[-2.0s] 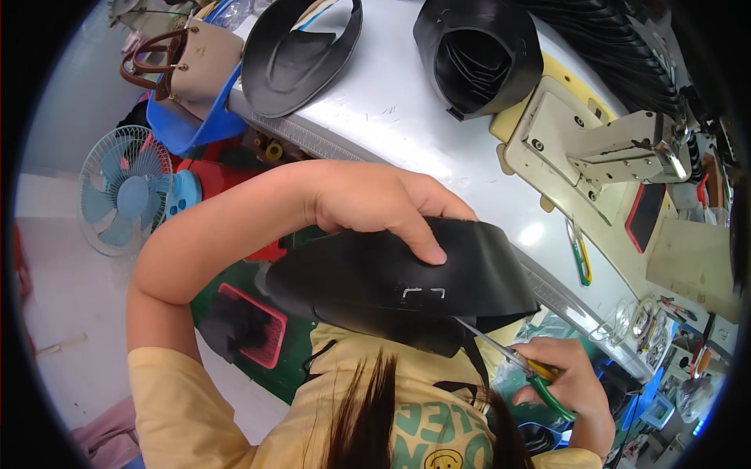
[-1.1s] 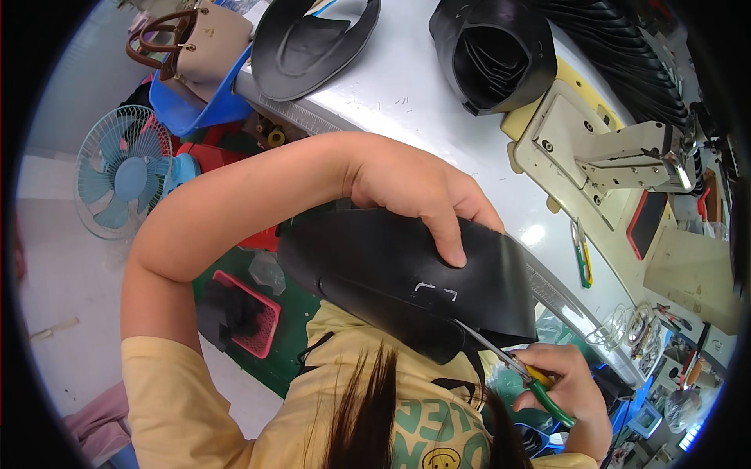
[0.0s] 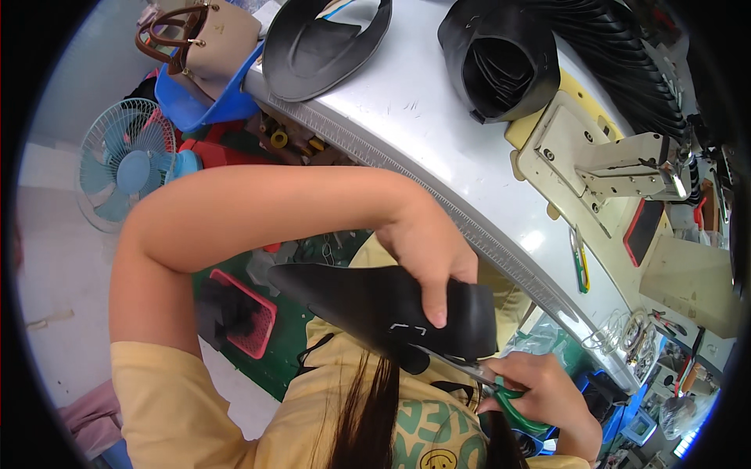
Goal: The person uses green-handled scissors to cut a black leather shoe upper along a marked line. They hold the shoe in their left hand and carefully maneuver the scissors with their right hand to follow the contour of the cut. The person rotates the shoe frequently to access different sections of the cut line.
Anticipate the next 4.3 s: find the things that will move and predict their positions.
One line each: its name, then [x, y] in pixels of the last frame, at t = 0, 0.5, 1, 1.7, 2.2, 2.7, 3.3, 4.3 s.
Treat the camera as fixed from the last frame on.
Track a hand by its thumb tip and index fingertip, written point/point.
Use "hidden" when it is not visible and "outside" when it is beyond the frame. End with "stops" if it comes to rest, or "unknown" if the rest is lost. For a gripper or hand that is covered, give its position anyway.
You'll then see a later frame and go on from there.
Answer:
green-handled scissors: [487, 376] [527, 304] [505, 308] [520, 312] [551, 294] [549, 282] [532, 281] [534, 296]
black leather shoe upper: [390, 310] [486, 227] [488, 246] [502, 238] [384, 210] [449, 269] outside [345, 20]
black leather shoe upper: [499, 53] [499, 53] [499, 53] [499, 53] [499, 53] [499, 53] [499, 53] [492, 168]
left hand: [439, 325]/[438, 321] [445, 250]/[470, 206] [466, 260]/[485, 217] [487, 280]/[509, 249] [335, 197]/[366, 155] [350, 175]/[367, 188] [355, 16]/[344, 5] [503, 191]/[507, 166]
right hand: [484, 412]/[490, 368] [489, 344]/[531, 277] [466, 345]/[508, 278] [473, 340]/[527, 283] [516, 313]/[548, 264] [519, 293]/[550, 253] [501, 298]/[531, 258] [500, 331]/[537, 273]

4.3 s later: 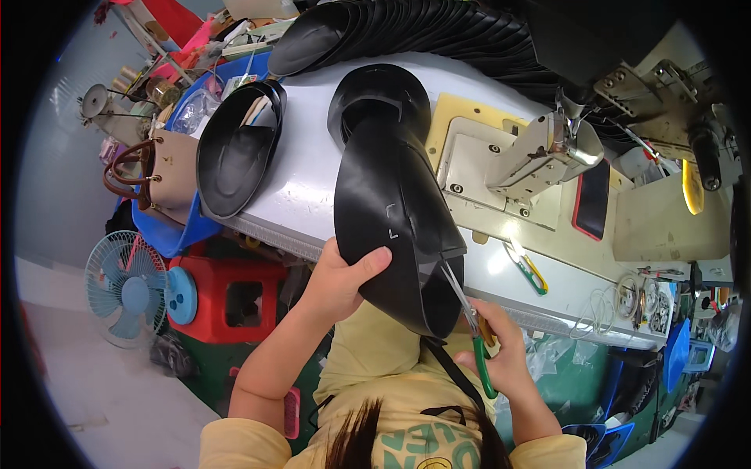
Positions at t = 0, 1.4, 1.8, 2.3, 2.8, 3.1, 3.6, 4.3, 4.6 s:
green-handled scissors: [473, 321] [492, 356] [490, 359] [486, 356] [479, 346] [454, 359] [517, 347] [489, 340] [487, 338]
black leather shoe upper: [397, 229] [411, 264] [406, 265] [394, 266] [393, 279] [382, 275] [405, 308] [440, 322] [433, 323]
left hand: [390, 255]/[395, 228] [436, 311]/[440, 282] [435, 330]/[443, 304] [433, 337]/[442, 315] [348, 382]/[358, 356] [387, 343]/[432, 331] [380, 314]/[399, 300] [448, 301]/[435, 294] [446, 299]/[433, 292]
right hand: [449, 362]/[470, 301] [468, 396]/[478, 343] [470, 399]/[478, 347] [470, 398]/[472, 348] [466, 379]/[478, 337] [463, 383]/[465, 343] [509, 375]/[524, 325] [469, 381]/[472, 318] [469, 380]/[471, 320]

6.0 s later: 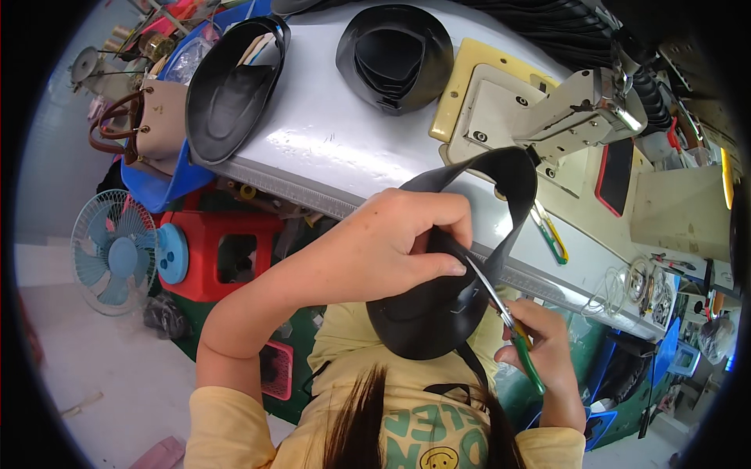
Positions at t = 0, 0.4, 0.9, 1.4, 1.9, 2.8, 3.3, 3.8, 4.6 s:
green-handled scissors: [508, 319] [509, 339] [503, 336] [498, 338] [494, 342] [489, 341] [487, 336] [486, 343] [487, 352]
black leather shoe upper: [437, 281] [416, 279] [385, 265] [393, 272] [394, 275] [394, 266] [390, 262] [394, 254] [385, 283]
left hand: [449, 270]/[457, 242] [371, 244]/[377, 229] [343, 271]/[348, 219] [345, 273]/[355, 217] [349, 274]/[362, 224] [346, 272]/[362, 226] [339, 283]/[361, 240] [325, 293]/[365, 250] [396, 269]/[420, 256]
right hand: [489, 366]/[498, 306] [500, 381]/[490, 330] [494, 379]/[481, 323] [497, 382]/[471, 326] [488, 381]/[470, 327] [472, 379]/[468, 329] [469, 376]/[466, 328] [469, 381]/[463, 333] [477, 394]/[476, 342]

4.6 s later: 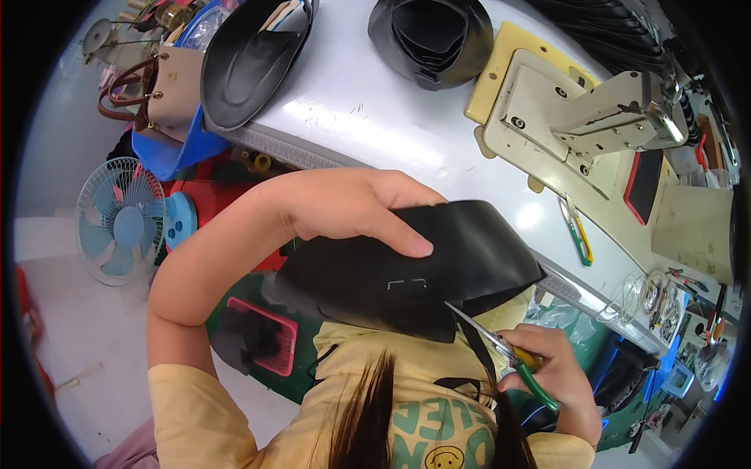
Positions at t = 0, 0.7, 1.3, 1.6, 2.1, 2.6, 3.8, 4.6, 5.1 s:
green-handled scissors: [506, 351] [490, 357] [492, 371] [529, 325] [497, 295] [507, 298] [562, 280] [533, 278] [512, 277]
black leather shoe upper: [411, 270] [382, 297] [372, 305] [409, 194] [434, 221] [445, 217] [382, 310] [242, 42] [253, 48]
left hand: [426, 256]/[450, 242] [429, 297]/[447, 296] [412, 295]/[430, 285] [381, 228]/[408, 156] [421, 255]/[441, 217] [444, 269]/[463, 228] [309, 231]/[354, 228] [279, 38]/[267, 26] [391, 26]/[351, 23]
right hand: [491, 394]/[496, 338] [486, 400]/[485, 351] [489, 403]/[495, 358] [494, 364]/[522, 293] [464, 335]/[494, 265] [466, 333]/[510, 267] [519, 297]/[557, 245] [504, 301]/[531, 253] [488, 317]/[503, 255]

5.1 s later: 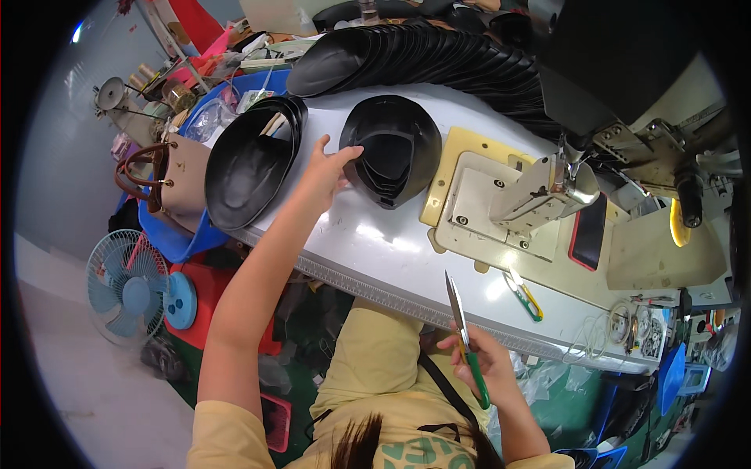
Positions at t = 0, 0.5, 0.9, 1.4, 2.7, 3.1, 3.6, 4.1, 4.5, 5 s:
green-handled scissors: [465, 340] [468, 349] [475, 357] [479, 359] [476, 356] [456, 379] [493, 365] [545, 352] [485, 355] [489, 351]
black leather shoe upper: [391, 145] [400, 247] [415, 266] [417, 269] [401, 272] [428, 322] [423, 330] [469, 313] [436, 340] [435, 343]
left hand: [359, 151]/[329, 142] [384, 267]/[395, 244] [417, 295]/[427, 283] [426, 294]/[434, 285] [338, 315]/[351, 289] [394, 359]/[417, 347] [402, 342]/[411, 330] [435, 338]/[429, 329] [453, 322]/[447, 317] [461, 312]/[452, 309]
right hand: [450, 373]/[455, 325] [449, 386]/[465, 331] [453, 392]/[468, 342] [458, 393]/[466, 349] [456, 392]/[473, 349] [481, 394]/[468, 360] [485, 395]/[499, 347] [509, 391]/[531, 329] [469, 396]/[475, 328] [471, 387]/[471, 330]

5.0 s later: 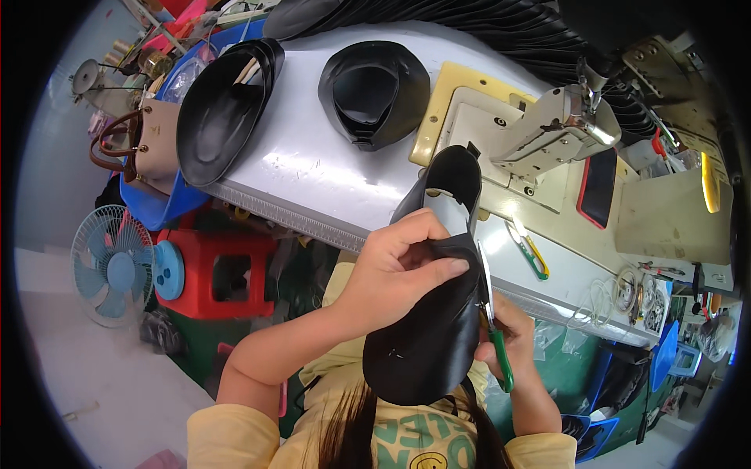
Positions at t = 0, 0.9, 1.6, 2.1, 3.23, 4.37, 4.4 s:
green-handled scissors: [490, 314] [483, 324] [476, 332] [470, 338] [464, 343] stops
black leather shoe upper: [428, 303] [397, 292] [394, 279] [356, 276] [356, 275] [365, 273] [365, 273]
left hand: [459, 267]/[448, 263] [414, 276]/[415, 260] [360, 232]/[360, 193] [316, 274]/[322, 236] [318, 275]/[326, 239] [324, 293]/[337, 257] [323, 293]/[337, 258]
right hand: [470, 358]/[470, 288] [460, 371]/[469, 307] [463, 370]/[453, 321] [470, 376]/[449, 325] [453, 380]/[440, 334] stops

